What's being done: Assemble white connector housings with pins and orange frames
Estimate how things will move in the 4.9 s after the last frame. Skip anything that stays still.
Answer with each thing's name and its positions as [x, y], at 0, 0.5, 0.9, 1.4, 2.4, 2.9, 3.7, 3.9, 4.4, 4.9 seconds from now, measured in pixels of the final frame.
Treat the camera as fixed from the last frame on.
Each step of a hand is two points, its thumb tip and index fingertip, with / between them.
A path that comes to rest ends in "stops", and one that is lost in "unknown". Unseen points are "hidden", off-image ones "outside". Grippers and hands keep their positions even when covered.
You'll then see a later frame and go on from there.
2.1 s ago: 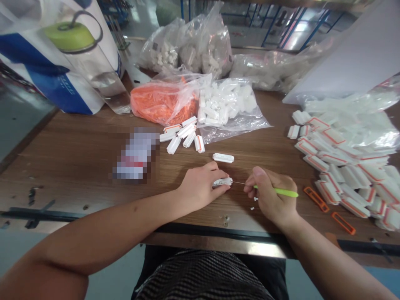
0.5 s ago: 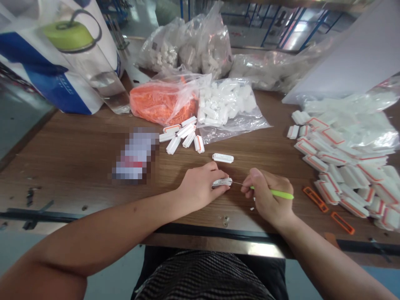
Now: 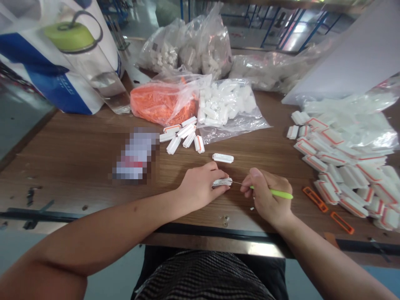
green-handled pick tool: [272, 192] [271, 191] [271, 191] [269, 191] [267, 190] [321, 162] [278, 157] stops
white connector housing: [222, 182] [222, 182] [222, 182] [222, 182] [222, 182] [223, 183] [227, 168] [229, 167] [234, 171] [234, 177]
left hand: [227, 186]/[228, 179] [228, 186]/[227, 179] [227, 186]/[227, 179] [227, 186]/[226, 180] [227, 187]/[225, 178] [226, 186]/[226, 180] [232, 173]/[228, 170] [234, 168]/[232, 157] [241, 170]/[237, 159] [243, 178]/[238, 166]
right hand: [250, 170]/[243, 190] [251, 169]/[243, 189] [250, 169]/[243, 190] [246, 171]/[242, 191] [247, 169]/[241, 190] [286, 147]/[283, 160] [322, 166]/[314, 167] [345, 192]/[341, 195] [342, 212]/[330, 212] [347, 213]/[342, 215]

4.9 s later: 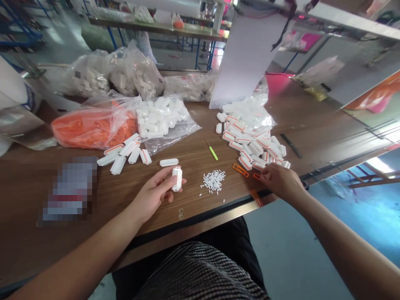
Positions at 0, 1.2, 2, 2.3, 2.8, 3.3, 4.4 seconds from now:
white connector housing: [177, 178] [175, 178] [182, 189] [180, 188] [181, 188] [181, 190] [183, 192]
orange plastic frame: [258, 178] [258, 177] [184, 183] [182, 185] [182, 187] [183, 191] [183, 194]
left hand: [179, 177]/[181, 168] [177, 176]/[179, 168] [184, 191]/[182, 180] [184, 192]/[181, 181] [185, 194]/[182, 182] [186, 196]/[183, 184] [187, 199]/[185, 186]
right hand: [261, 176]/[260, 178] [259, 180]/[258, 180] [192, 186]/[190, 189] [189, 192]/[187, 193] [187, 189]/[187, 195] [187, 187]/[189, 189] [189, 189]/[187, 192]

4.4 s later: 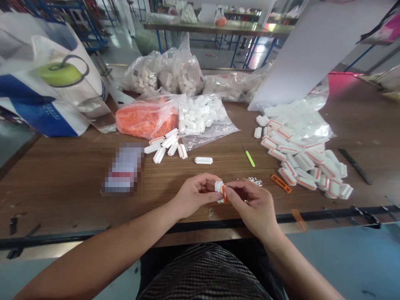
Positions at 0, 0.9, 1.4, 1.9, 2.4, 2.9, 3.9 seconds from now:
white connector housing: [219, 190] [220, 193] [215, 184] stops
orange plastic frame: [224, 193] [224, 194] [216, 182] stops
left hand: [224, 198]/[222, 185] [224, 202]/[220, 186] [217, 185]/[214, 176] [216, 181]/[214, 173] [216, 183]/[218, 170] [220, 189]/[220, 174] [218, 198]/[220, 173]

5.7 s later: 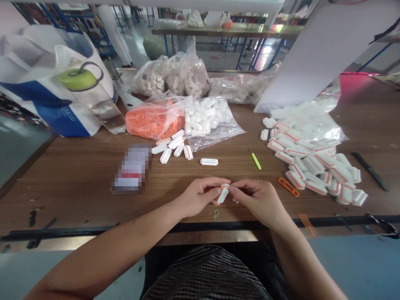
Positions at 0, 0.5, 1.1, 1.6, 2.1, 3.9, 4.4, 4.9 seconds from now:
white connector housing: [223, 194] [221, 189] [219, 182] [188, 170] [157, 158] stops
orange plastic frame: [222, 194] [221, 189] [219, 182] [188, 169] [157, 157] stops
white connector housing: hidden hidden hidden hidden hidden hidden [216, 140] [224, 148]
white connector housing: hidden hidden hidden hidden hidden hidden [224, 142] [235, 149]
left hand: [225, 191]/[231, 184] [222, 192]/[227, 179] [220, 190]/[223, 172] [167, 144]/[175, 130] [199, 158]/[200, 150] [209, 171]/[213, 166] [208, 170]/[211, 165] [207, 169]/[210, 164]
right hand: [230, 188]/[226, 192] [226, 186]/[222, 184] [221, 189]/[219, 179] [257, 197]/[252, 193] [274, 186]/[270, 184] [210, 128]/[210, 124] [220, 142]/[214, 137] [228, 151]/[224, 150]

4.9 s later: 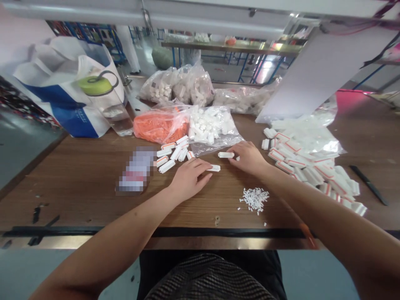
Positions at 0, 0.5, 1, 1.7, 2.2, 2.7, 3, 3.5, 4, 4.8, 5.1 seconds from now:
white connector housing: [226, 155] [232, 184] [226, 189] [218, 200] [218, 201] [218, 202] [212, 203] [213, 203] [213, 201] [218, 200] [218, 199]
white connector housing: [238, 157] [244, 163] stops
left hand: [211, 174]/[213, 169] [215, 175]/[214, 174] [227, 194]/[225, 181] [216, 206]/[222, 194] [214, 209]/[215, 196] [214, 206]/[216, 201] [213, 207]/[210, 204] [213, 208]/[209, 203] [210, 206]/[208, 203] stops
right hand: [231, 157]/[227, 157] [238, 187]/[235, 185] [225, 201]/[222, 193] [271, 189]/[265, 191] [272, 190]/[271, 194] [233, 202]/[234, 206] [218, 201]/[218, 206] [217, 201]/[218, 208] [215, 207]/[217, 212] [268, 188]/[264, 192] [268, 186]/[268, 191]

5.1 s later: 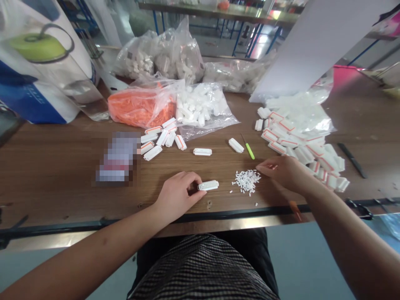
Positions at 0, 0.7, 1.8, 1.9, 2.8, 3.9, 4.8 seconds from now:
right hand: [259, 168]/[259, 173] [258, 169]/[256, 172] [203, 186]/[208, 192] [203, 187]/[207, 192] [252, 171]/[253, 176] [257, 160]/[261, 168] [252, 165]/[253, 169]

